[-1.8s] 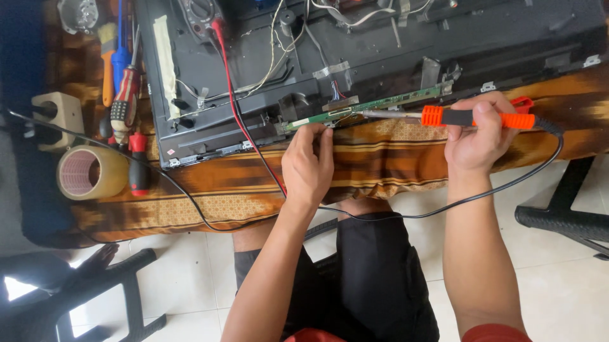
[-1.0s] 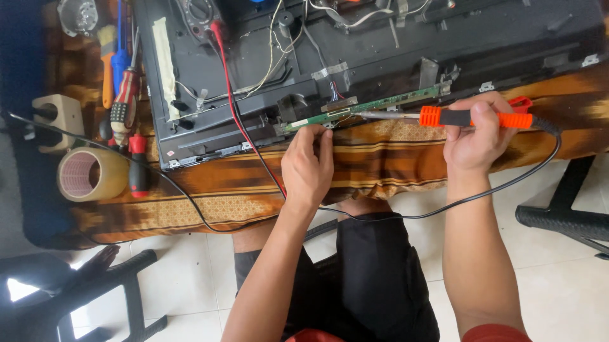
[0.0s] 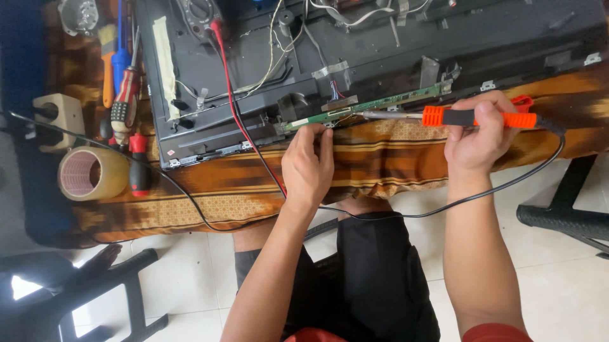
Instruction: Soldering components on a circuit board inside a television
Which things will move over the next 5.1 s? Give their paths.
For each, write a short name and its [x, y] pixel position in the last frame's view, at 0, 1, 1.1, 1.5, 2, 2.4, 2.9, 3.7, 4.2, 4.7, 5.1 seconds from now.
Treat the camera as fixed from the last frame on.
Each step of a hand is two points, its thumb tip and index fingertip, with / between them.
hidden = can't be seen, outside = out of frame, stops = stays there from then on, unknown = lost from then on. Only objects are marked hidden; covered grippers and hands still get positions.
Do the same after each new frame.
orange and black soldering iron: [445, 117] [444, 117] [444, 116] [443, 116] [443, 116] [443, 116] [445, 115] [468, 91] [452, 99] stops
right hand: [482, 108]/[464, 117] [479, 108]/[461, 116] [480, 106]/[460, 115] [481, 108]/[462, 117] [480, 106]/[459, 116] [480, 106]/[458, 116] [481, 105]/[462, 116] [504, 78]/[479, 82] [480, 89]/[462, 88] [478, 93]/[460, 91] [478, 94]/[461, 91]

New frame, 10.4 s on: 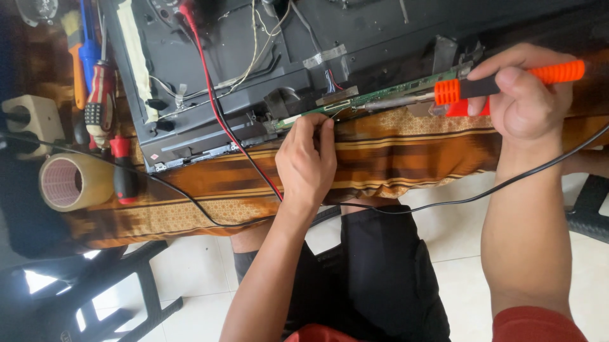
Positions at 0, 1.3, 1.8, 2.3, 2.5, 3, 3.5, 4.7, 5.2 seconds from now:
orange and black soldering iron: [462, 90] [471, 89] [469, 89] [462, 90] [461, 91] [467, 89] [513, 68] [474, 84] [470, 92]
left hand: [326, 124]/[323, 124] [326, 122]/[323, 123] [326, 123]/[324, 123] [327, 123]/[324, 123] [326, 123]/[323, 123] [326, 123]/[323, 123] [309, 125]/[311, 125] [316, 127]/[316, 129] [317, 127]/[315, 127]
right hand: [499, 79]/[476, 75] [512, 75]/[484, 74] [508, 75]/[481, 72] [501, 77]/[474, 76] [498, 79]/[473, 77] [506, 77]/[479, 73] [579, 59]/[535, 55] [515, 72]/[490, 79] [514, 76]/[489, 85]

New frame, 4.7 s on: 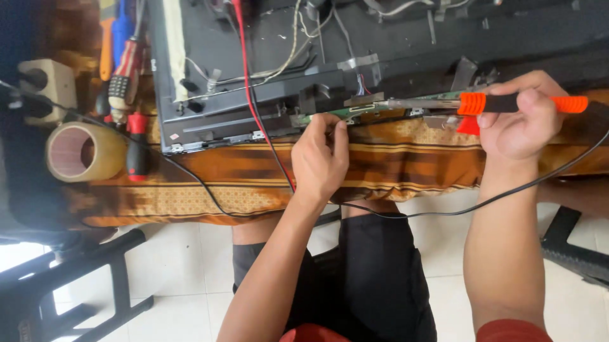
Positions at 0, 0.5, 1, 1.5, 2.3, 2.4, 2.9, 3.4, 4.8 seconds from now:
thin piece of solder wire: [356, 114] [357, 115] [357, 115] [358, 114] [358, 114] [358, 114] [359, 115] [374, 117] [369, 112]
left hand: [340, 125]/[338, 128] [341, 125]/[337, 126] [341, 124]/[338, 125] [341, 124]/[338, 125] [341, 124]/[338, 125] [341, 124]/[338, 126] [341, 123]/[338, 124] [359, 126]/[356, 126] [360, 121]/[353, 123]

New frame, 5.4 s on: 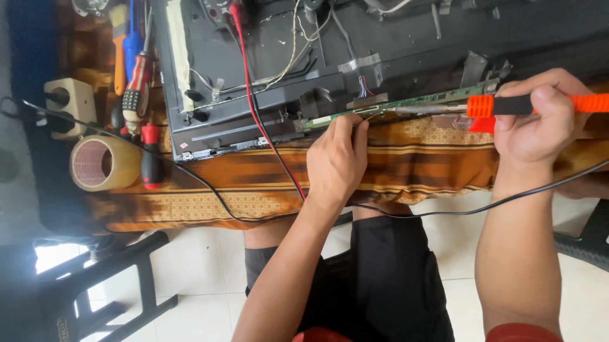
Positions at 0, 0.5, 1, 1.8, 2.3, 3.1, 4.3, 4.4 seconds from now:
orange and black soldering iron: [495, 106] [491, 108] [492, 107] [496, 107] [495, 106] [493, 105] [529, 93] [531, 90]
left hand: [363, 124]/[357, 126] [362, 125]/[358, 128] [359, 125]/[355, 124] [359, 124]/[355, 125] [359, 126]/[356, 123] [358, 125]/[354, 125] [331, 138]/[333, 128] [330, 141]/[332, 134]
right hand: [541, 92]/[518, 100] [535, 93]/[515, 101] [536, 95]/[513, 101] [539, 94]/[518, 104] [538, 94]/[518, 102] [534, 95]/[515, 104] [555, 97]/[540, 93] [561, 93]/[543, 85]

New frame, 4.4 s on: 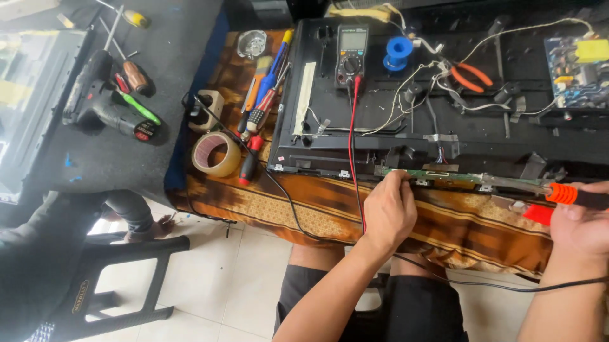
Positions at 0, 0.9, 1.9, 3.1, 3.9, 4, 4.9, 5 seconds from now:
orange and black soldering iron: [577, 196] [569, 193] [571, 194] [583, 190] [579, 189] [579, 189] [561, 194] [552, 195]
left hand: [404, 184]/[406, 180] [396, 100]/[389, 93] [390, 95]/[388, 100] [447, 190]/[443, 186] [440, 184]/[437, 185] [438, 186]/[434, 187] [447, 185]/[442, 182] [447, 184]/[440, 181]
right hand: [604, 204]/[588, 195] outside/[582, 190] outside/[582, 192] outside/[594, 189] outside/[591, 190] outside/[591, 190] [607, 191]/[581, 199] [595, 192]/[574, 200]

